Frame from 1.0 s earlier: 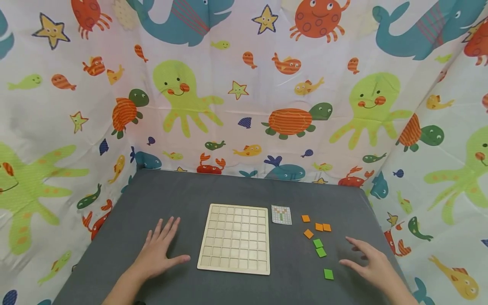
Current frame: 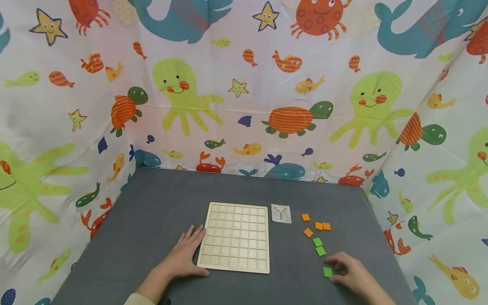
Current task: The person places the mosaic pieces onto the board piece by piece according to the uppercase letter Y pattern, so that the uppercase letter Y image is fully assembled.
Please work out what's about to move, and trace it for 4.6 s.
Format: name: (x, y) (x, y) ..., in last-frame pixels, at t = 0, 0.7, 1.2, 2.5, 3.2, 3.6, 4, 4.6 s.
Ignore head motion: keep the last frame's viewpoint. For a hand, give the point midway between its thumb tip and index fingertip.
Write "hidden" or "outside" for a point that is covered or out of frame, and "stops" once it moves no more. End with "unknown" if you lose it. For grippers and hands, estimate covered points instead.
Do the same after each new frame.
green square mosaic tile: (328, 272) (322, 265) (309, 250) (249, 246) (235, 250) stops
right hand: (327, 269) (319, 264) (307, 250) (249, 245) (234, 251) (234, 251) (235, 251) (241, 245)

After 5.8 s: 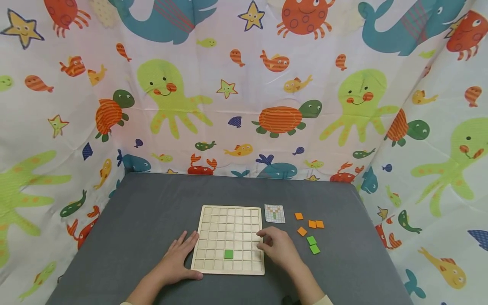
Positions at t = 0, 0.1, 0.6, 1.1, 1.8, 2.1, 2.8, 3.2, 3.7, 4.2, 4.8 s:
green square mosaic tile: (315, 249) (315, 249) (315, 249) (315, 249) (315, 249) (312, 249) (311, 258) (310, 256) (304, 245) (292, 241) (282, 237)
right hand: (259, 239) (263, 238) (282, 237) (310, 239) (317, 248) (315, 249) (309, 256) (309, 257) (304, 245) (293, 241) (282, 238)

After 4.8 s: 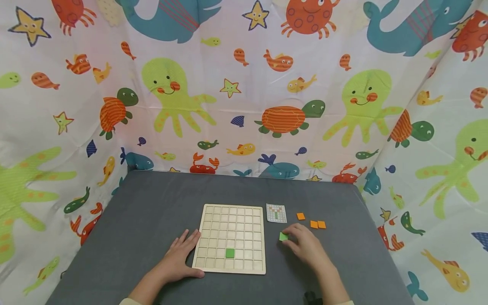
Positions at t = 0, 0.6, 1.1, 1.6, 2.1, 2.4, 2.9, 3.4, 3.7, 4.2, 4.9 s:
green square mosaic tile: (284, 236) (271, 233) (257, 232) (246, 233) (237, 235) (232, 239) (230, 243) stops
right hand: (284, 237) (271, 234) (258, 232) (247, 233) (238, 235) (233, 238) (232, 242) (231, 241) (231, 242) (237, 232) (257, 229)

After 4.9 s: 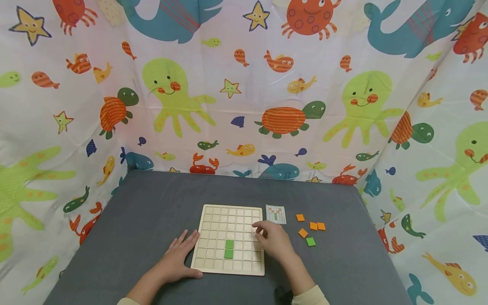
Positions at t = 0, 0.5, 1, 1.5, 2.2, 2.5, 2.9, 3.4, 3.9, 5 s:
green square mosaic tile: (310, 241) (310, 241) (310, 241) (310, 241) (310, 241) (310, 241) (308, 243) (304, 241) (291, 235) (263, 232)
right hand: (256, 230) (267, 228) (278, 228) (289, 229) (306, 233) (310, 240) (309, 242) (304, 241) (292, 235) (264, 232)

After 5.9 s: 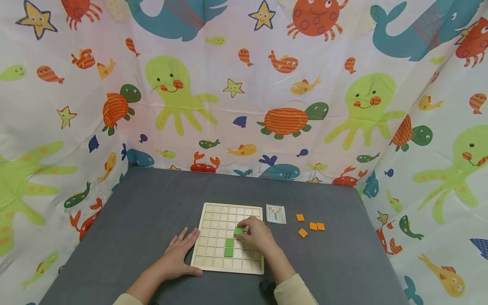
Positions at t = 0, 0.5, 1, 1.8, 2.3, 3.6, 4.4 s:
green square mosaic tile: (239, 230) (231, 233) stops
right hand: (239, 230) (233, 231) (231, 229) (256, 220) (280, 218) (320, 227) (322, 229)

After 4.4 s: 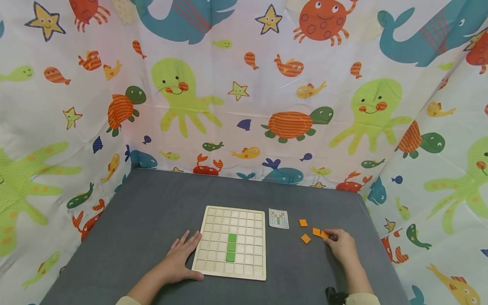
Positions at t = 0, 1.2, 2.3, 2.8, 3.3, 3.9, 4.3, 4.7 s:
orange square mosaic tile: (324, 235) (295, 226) (258, 222) (243, 220) (229, 219) (220, 220) stops
right hand: (325, 234) (295, 226) (259, 222) (244, 219) (230, 218) (221, 219) (218, 219) (222, 217)

